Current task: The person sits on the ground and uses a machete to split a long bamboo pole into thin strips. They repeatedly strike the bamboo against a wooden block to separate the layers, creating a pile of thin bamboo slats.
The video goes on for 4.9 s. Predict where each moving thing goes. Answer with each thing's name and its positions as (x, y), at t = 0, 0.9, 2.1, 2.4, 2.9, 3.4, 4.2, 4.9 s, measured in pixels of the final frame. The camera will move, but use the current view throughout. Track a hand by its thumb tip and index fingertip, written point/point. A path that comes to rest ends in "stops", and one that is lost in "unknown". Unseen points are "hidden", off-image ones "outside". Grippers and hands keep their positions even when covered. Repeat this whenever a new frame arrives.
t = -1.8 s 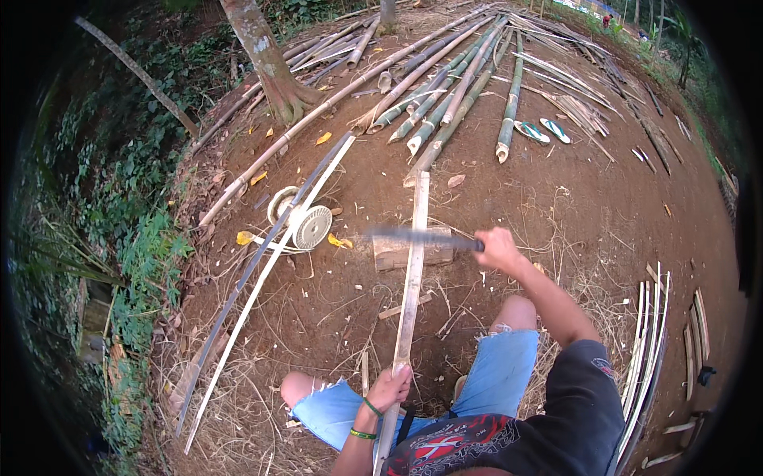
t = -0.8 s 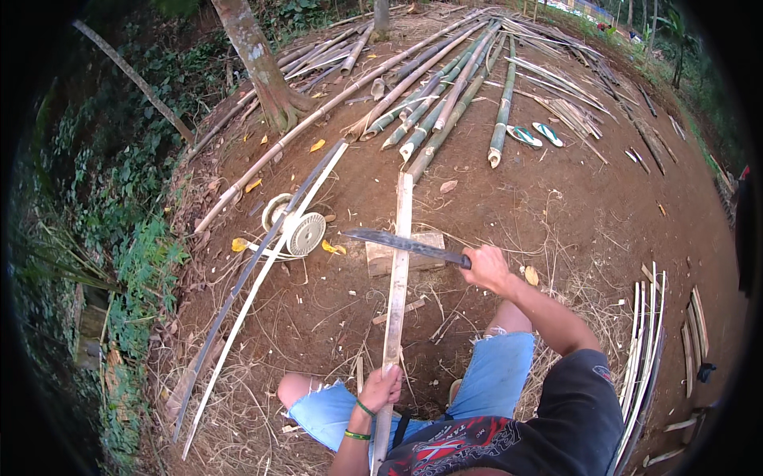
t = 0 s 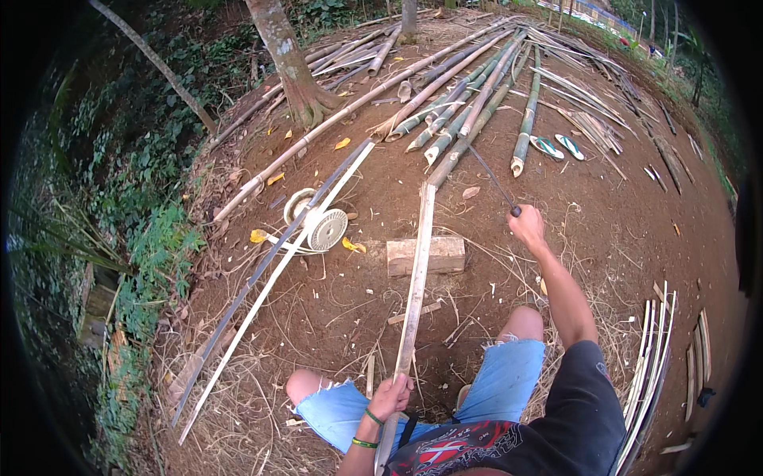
machete with dark blade: (492, 178) (420, 247) (404, 302) (408, 298) (457, 211) (389, 347) (429, 225) (437, 200)
long split bamboo slat: (411, 321) (413, 312) (405, 307) (407, 302) (407, 308) (401, 313) (400, 325) (400, 320)
left hand: (403, 374)/(410, 389) (413, 370)/(405, 383) (413, 355)/(398, 359) (413, 355)/(400, 360) (412, 373)/(405, 374) (407, 370)/(398, 372) (390, 375)/(398, 381) (395, 366)/(400, 379)
right hand: (511, 215)/(512, 218) (474, 264)/(478, 262) (454, 311)/(458, 310) (457, 306)/(461, 304) (484, 250)/(489, 255) (449, 327)/(451, 321) (470, 260)/(473, 262) (486, 219)/(488, 218)

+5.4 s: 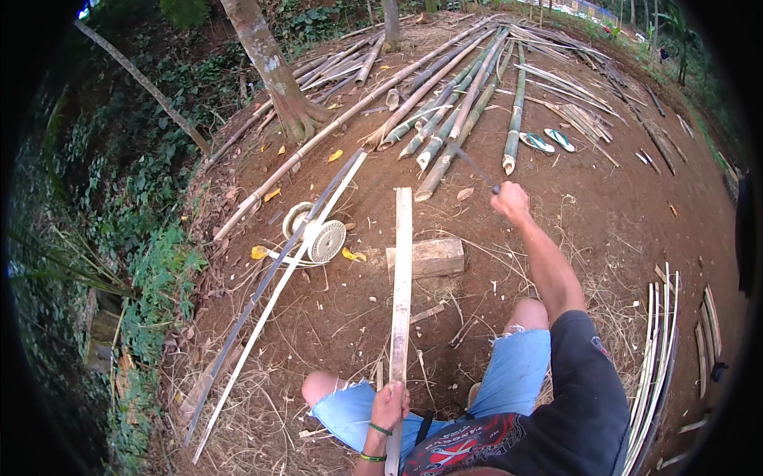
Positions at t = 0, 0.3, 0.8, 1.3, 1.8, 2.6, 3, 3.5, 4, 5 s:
machete with dark blade: (476, 168) (421, 236) (417, 225) (404, 236) (396, 255) (373, 348) (433, 185) (384, 332) (464, 153) (467, 142)
long split bamboo slat: (401, 327) (386, 324) (398, 320) (380, 323) (395, 318) (386, 312) (400, 312) (392, 305) (405, 315) (391, 327)
left hand: (397, 381)/(403, 393) (383, 367)/(394, 380) (389, 364)/(397, 381) (373, 357)/(389, 373) (389, 357)/(403, 375) (386, 340)/(394, 354) (394, 357)/(409, 378) (387, 340)/(400, 352) (398, 373)/(410, 389) (383, 375)/(401, 393)
right hand: (492, 200)/(496, 201) (468, 264)/(470, 263) (462, 241)/(466, 239) (458, 258)/(460, 257) (455, 258)/(457, 256) (440, 340)/(442, 333) (482, 217)/(483, 217) (450, 323)/(451, 319) (493, 197)/(496, 199) (495, 179)/(498, 182)

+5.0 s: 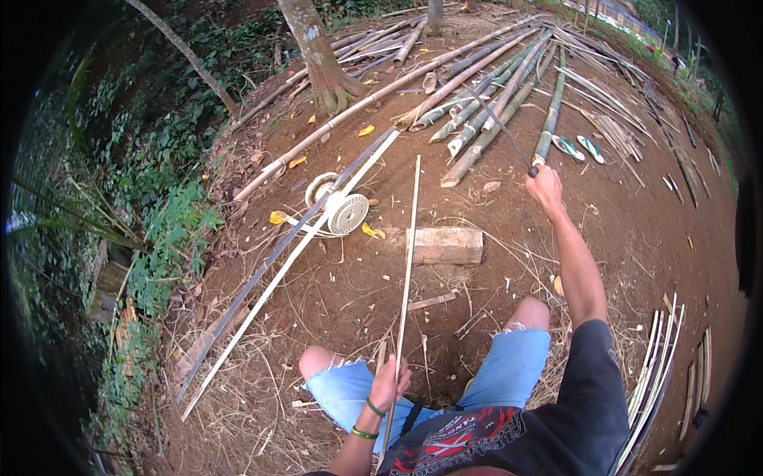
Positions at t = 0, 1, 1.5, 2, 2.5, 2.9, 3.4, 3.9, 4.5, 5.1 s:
machete with dark blade: (505, 134) (388, 337) (453, 201) (398, 290) (415, 255) (398, 293) (429, 225) (409, 289) (481, 156) (440, 199)
left hand: (389, 354)/(403, 375) (395, 336)/(402, 347) (397, 339)/(402, 349) (400, 333)/(405, 343) (391, 317)/(395, 330) (395, 317)/(398, 328) (397, 336)/(399, 353) (393, 348)/(398, 365) (386, 357)/(392, 380) (410, 368)/(399, 377)
right hand: (528, 176)/(530, 179) (444, 320)/(448, 314) (488, 239)/(491, 242) (455, 291)/(457, 287) (464, 281)/(468, 281) (445, 307)/(452, 306) (470, 263)/(476, 265) (470, 272)/(476, 272) (503, 204)/(507, 209) (483, 234)/(487, 236)

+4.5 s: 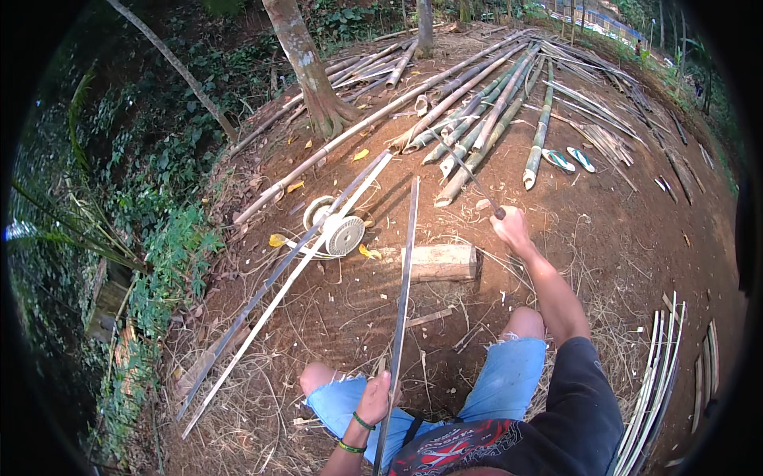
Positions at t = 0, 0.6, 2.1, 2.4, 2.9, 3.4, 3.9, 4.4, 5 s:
machete with dark blade: (470, 175) (432, 218) (467, 196) (394, 341) (457, 214) (387, 344) (473, 230) (414, 250) (456, 206)
long split bamboo slat: (401, 321) (402, 323) (392, 332) (399, 319) (382, 310) (380, 311) (377, 312) (395, 290) (435, 287)
left hand: (383, 370)/(390, 393) (408, 380)/(397, 389) (392, 380)/(389, 395) (395, 366)/(393, 382) (377, 375)/(383, 384) (375, 368)/(377, 376) (374, 382)/(379, 386) (389, 329)/(391, 342) (376, 350)/(378, 347)
right hand: (493, 219)/(497, 224) (474, 250)/(478, 251) (500, 234)/(503, 238) (456, 324)/(458, 317) (490, 258)/(492, 261) (449, 333)/(452, 325) (476, 260)/(483, 268) (416, 305)/(415, 309) (446, 273)/(453, 288)

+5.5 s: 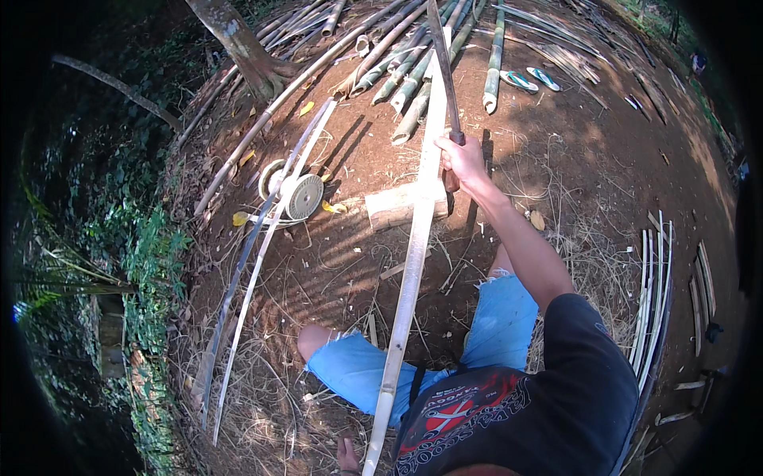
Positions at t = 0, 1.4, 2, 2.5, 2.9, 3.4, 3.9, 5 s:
machete with dark blade: (446, 77) (466, 201) (480, 229) (476, 242) stops
long split bamboo slat: (414, 268) (402, 271) (408, 277) (419, 247) (416, 237) stops
left hand: (354, 439)/(348, 432) (375, 339)/(389, 357) (386, 337)/(399, 354) (387, 336)/(400, 351) (388, 330)/(398, 347) (391, 333)/(402, 349) (395, 334)/(405, 350) (384, 333)/(401, 346)
right hand: (434, 141)/(441, 148) (459, 225)/(461, 235) (462, 236)/(467, 243) (456, 245)/(458, 250) stops

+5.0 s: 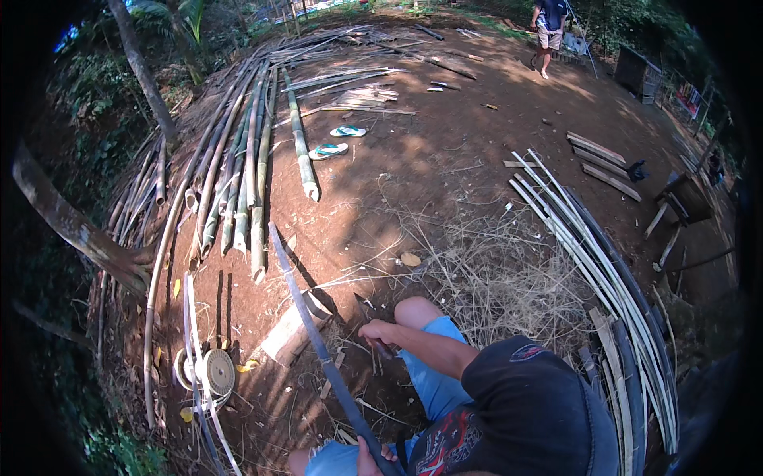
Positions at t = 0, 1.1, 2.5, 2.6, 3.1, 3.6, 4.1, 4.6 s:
machete with dark blade: (370, 321) (374, 321) (386, 343) stops
long split bamboo slat: (322, 353) (324, 349) (333, 355) (329, 355) (327, 356) (328, 354) (334, 363) (339, 362)
left hand: (354, 438)/(377, 439) (362, 433)/(387, 438) (369, 429)/(385, 429) (367, 430)/(383, 430) (361, 431)/(380, 430) (358, 431)/(378, 435) (364, 430)/(380, 432) (370, 429)/(381, 433)
right hand: (358, 333)/(365, 339) (358, 330)/(367, 337) (392, 375)/(398, 366) (391, 376)/(397, 368) (454, 213)/(457, 209) (563, 89)/(586, 100) (583, 64)/(611, 73) (392, 367)/(399, 355)

